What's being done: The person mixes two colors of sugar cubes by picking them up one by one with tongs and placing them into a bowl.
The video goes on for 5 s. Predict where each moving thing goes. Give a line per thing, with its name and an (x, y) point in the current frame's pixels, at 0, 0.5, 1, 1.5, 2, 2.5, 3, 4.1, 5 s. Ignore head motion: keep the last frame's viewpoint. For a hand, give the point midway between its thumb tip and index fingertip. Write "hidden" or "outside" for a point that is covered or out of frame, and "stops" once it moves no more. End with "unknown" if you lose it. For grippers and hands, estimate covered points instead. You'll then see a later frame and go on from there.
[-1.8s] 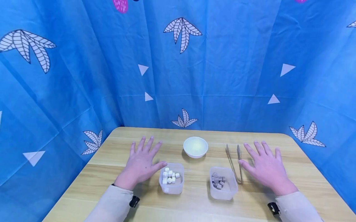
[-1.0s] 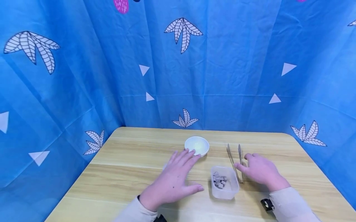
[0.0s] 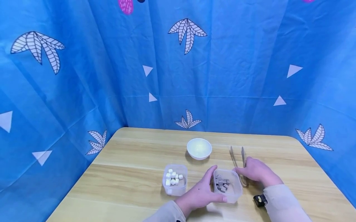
metal tongs: (239, 165) (240, 164) (240, 164) (242, 159) (244, 154) (244, 165) (241, 175) (237, 174) (227, 146)
right hand: (238, 170) (239, 170) (241, 170) (241, 162) (243, 156) (247, 166) (245, 178) (241, 177) (231, 150)

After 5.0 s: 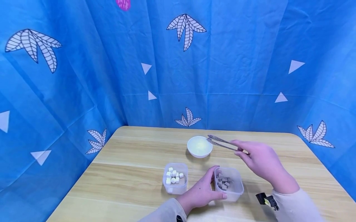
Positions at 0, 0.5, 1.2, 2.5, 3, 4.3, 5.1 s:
metal tongs: (228, 144) (223, 150) (222, 151) (240, 169) (234, 174) (237, 152) (226, 151)
brown sugar cube: (210, 139) (206, 146) (195, 150) stops
right hand: (231, 149) (225, 153) (224, 154) (244, 169) (238, 176) (240, 154) (228, 155)

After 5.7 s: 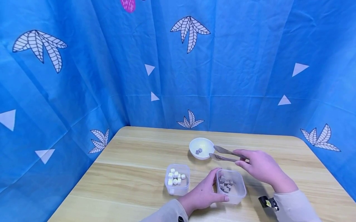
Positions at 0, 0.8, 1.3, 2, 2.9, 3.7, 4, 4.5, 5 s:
metal tongs: (229, 156) (245, 168) (242, 179) (237, 178) (239, 177) (239, 163) (234, 156) (228, 154) (229, 154)
brown sugar cube: hidden hidden hidden hidden hidden (217, 160) (214, 153) (211, 150) (200, 153)
right hand: (232, 158) (247, 169) (246, 182) (241, 182) (242, 179) (242, 164) (237, 159) (231, 157) (231, 157)

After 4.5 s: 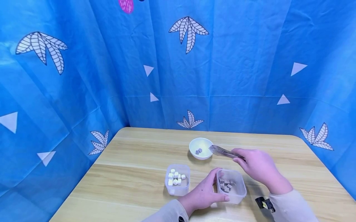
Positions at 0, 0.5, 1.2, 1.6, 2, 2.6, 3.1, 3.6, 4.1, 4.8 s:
metal tongs: (228, 154) (228, 154) (230, 155) (236, 156) (242, 159) (243, 173) (237, 176) (236, 177) (236, 176) (241, 174)
brown sugar cube: (211, 149) (200, 153) stops
right hand: (231, 156) (231, 157) (232, 157) (238, 157) (244, 160) (247, 173) (243, 176) (241, 176) (241, 177) (246, 176)

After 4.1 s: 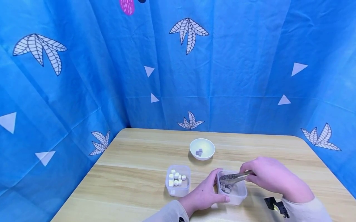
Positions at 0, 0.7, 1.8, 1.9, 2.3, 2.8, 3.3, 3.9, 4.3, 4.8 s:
metal tongs: (236, 177) (242, 175) (231, 151) (231, 152) (228, 154) (226, 156) (230, 156) (238, 162) (244, 169) (242, 176)
brown sugar cube: hidden (222, 180) (211, 148) (212, 149) (210, 151) (203, 154) stops
right hand: (242, 178) (247, 177) (235, 154) (234, 154) (230, 157) (229, 158) (233, 158) (241, 163) (247, 169) (247, 176)

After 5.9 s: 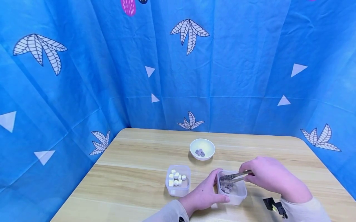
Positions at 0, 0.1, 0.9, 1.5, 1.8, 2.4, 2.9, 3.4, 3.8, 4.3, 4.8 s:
metal tongs: (236, 177) (236, 177) (240, 175) (244, 171) (241, 164) (233, 153) (227, 154) (228, 155) (232, 154) (238, 155) (243, 160)
brown sugar cube: hidden hidden (222, 179) (222, 173) (217, 164) (212, 149) (210, 150) (204, 152) stops
right hand: (240, 179) (240, 178) (244, 177) (248, 173) (245, 166) (236, 157) (230, 158) (231, 158) (235, 156) (241, 157) (246, 161)

